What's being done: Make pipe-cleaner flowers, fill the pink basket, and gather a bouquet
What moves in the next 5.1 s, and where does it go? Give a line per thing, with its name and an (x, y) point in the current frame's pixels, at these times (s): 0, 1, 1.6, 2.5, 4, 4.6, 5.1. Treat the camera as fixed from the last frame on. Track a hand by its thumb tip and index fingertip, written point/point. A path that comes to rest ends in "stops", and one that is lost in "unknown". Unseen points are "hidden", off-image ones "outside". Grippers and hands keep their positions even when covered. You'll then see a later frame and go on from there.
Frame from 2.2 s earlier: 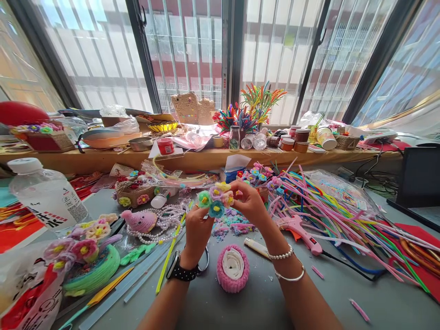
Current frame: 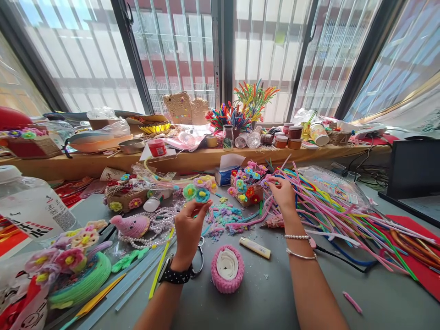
pastel pipe-cleaner flower bouquet: (199, 190) (198, 191) (200, 192) (207, 194) stops
right hand: (270, 183)/(268, 179) (256, 182)/(257, 181) (250, 184)/(249, 179) (259, 182)/(258, 178) (273, 182)/(272, 175) (266, 175)/(264, 172) (239, 172)/(239, 173)

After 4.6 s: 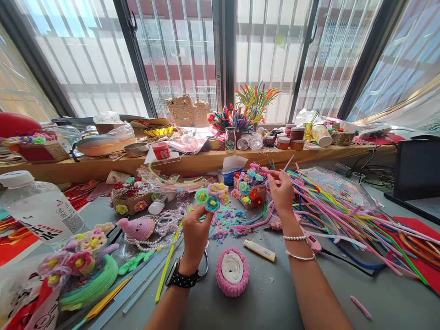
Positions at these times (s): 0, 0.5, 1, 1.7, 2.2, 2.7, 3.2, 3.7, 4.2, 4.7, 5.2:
pastel pipe-cleaner flower bouquet: (211, 196) (210, 197) (206, 197) (200, 203) (232, 215) (228, 216) (227, 216) (229, 210) (214, 210) (199, 188) (204, 185)
pink pipe-cleaner flower with blue center: hidden hidden (248, 164) (241, 172) (233, 179) (223, 197) (224, 198) (229, 193) (217, 191) (205, 174) hidden
left hand: (214, 209)/(215, 212) (209, 208)/(211, 211) (204, 207)/(207, 207) (204, 209)/(204, 212) (218, 213)/(222, 216) (216, 213)/(222, 210) (218, 215)/(222, 215) (219, 215)/(219, 209) (226, 218)/(225, 227) (215, 210)/(218, 208) (216, 209)/(219, 204)
right hand: (270, 178)/(268, 174) (243, 174)/(243, 175) (252, 159)/(250, 163) (247, 170)/(245, 173) (240, 177)/(237, 178) (228, 195)/(229, 200) (230, 195)/(236, 207) (235, 190)/(241, 202) (234, 194)/(230, 201) (212, 197)/(212, 199) (213, 198)/(213, 200)

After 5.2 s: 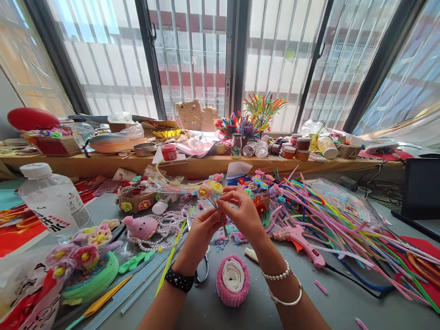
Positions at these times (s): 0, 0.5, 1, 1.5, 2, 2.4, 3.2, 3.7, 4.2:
pastel pipe-cleaner flower bouquet: (210, 188) (209, 187) (224, 213) (222, 206) (217, 206) (215, 210) (221, 194) (211, 193) (209, 195)
left hand: (221, 212)/(224, 207) (217, 210)/(221, 208) (224, 235)/(225, 243) (224, 221)/(223, 221) (217, 217)/(214, 225) (220, 222)/(211, 225) (226, 215)/(227, 212) (222, 212)/(220, 211) (221, 211)/(218, 210)
right hand: (219, 201)/(219, 203) (218, 204)/(218, 206) (224, 230)/(225, 230) (224, 208)/(224, 217) (222, 209)/(218, 213) (219, 212)/(218, 217) (223, 201)/(224, 208) (267, 185)/(264, 181) (283, 198)/(279, 189)

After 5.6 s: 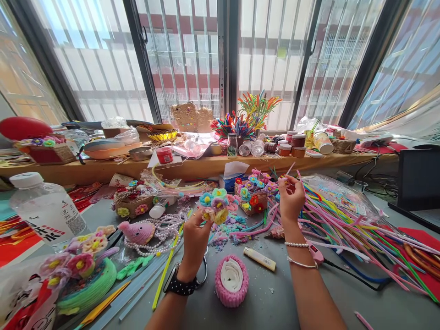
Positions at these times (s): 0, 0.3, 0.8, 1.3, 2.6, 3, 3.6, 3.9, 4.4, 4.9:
pastel pipe-cleaner flower bouquet: (216, 204) (213, 203) (207, 196) (204, 196) (215, 210) (219, 219) (216, 212) (191, 193) stops
pink pipe-cleaner flower with yellow center: (285, 183) (298, 174) (271, 170) (217, 194) (231, 215) (233, 231) hidden hidden hidden hidden
left hand: (214, 216)/(214, 219) (213, 216)/(213, 218) (219, 213)/(219, 213) (218, 213)/(218, 215) (211, 219)/(210, 232) (211, 221)/(205, 235) (212, 218)/(211, 229) (209, 209)/(209, 208) stops
right hand: (282, 180)/(285, 177) (294, 174)/(302, 167) (268, 179)/(273, 164) (219, 201)/(218, 198) (225, 211)/(221, 216) (222, 221)/(222, 226) (219, 214)/(219, 220) (237, 198)/(234, 190) (255, 193)/(250, 187) (254, 191)/(252, 185)

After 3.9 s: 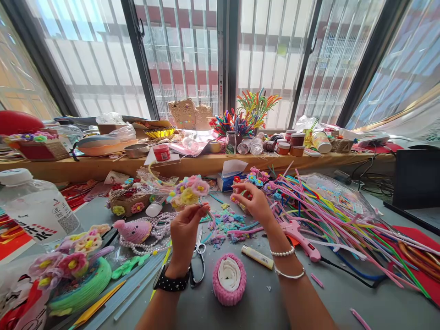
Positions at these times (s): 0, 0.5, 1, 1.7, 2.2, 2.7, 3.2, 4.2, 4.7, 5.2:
pastel pipe-cleaner flower bouquet: (188, 192) (190, 193) (191, 193) (203, 202) (202, 202) (204, 202) (215, 209) (208, 203) stops
blue and purple pipe-cleaner flower: hidden hidden (252, 178) (252, 173) (251, 170) (264, 174) (263, 176) (263, 176) (263, 176) hidden
left hand: (207, 208)/(207, 206) (209, 209)/(206, 208) (209, 209)/(207, 207) (207, 213)/(205, 216) (206, 214)/(204, 214) (207, 214)/(205, 216) (209, 215)/(211, 218) (207, 213)/(206, 211) stops
right hand: (235, 196)/(232, 189) (253, 191)/(248, 186) (253, 189)/(250, 183) (255, 186)/(251, 181) (257, 184)/(251, 178) (257, 186)/(254, 180) (259, 185)/(256, 180) (248, 191)/(247, 188) (254, 193)/(248, 186) (250, 190)/(246, 188)

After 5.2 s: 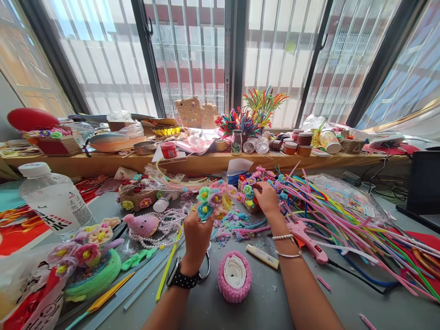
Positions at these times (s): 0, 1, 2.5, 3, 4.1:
right hand: (256, 188)/(252, 186) (255, 188)/(251, 185) (260, 180)/(258, 183) (266, 177)/(263, 179) (254, 187)/(251, 185)

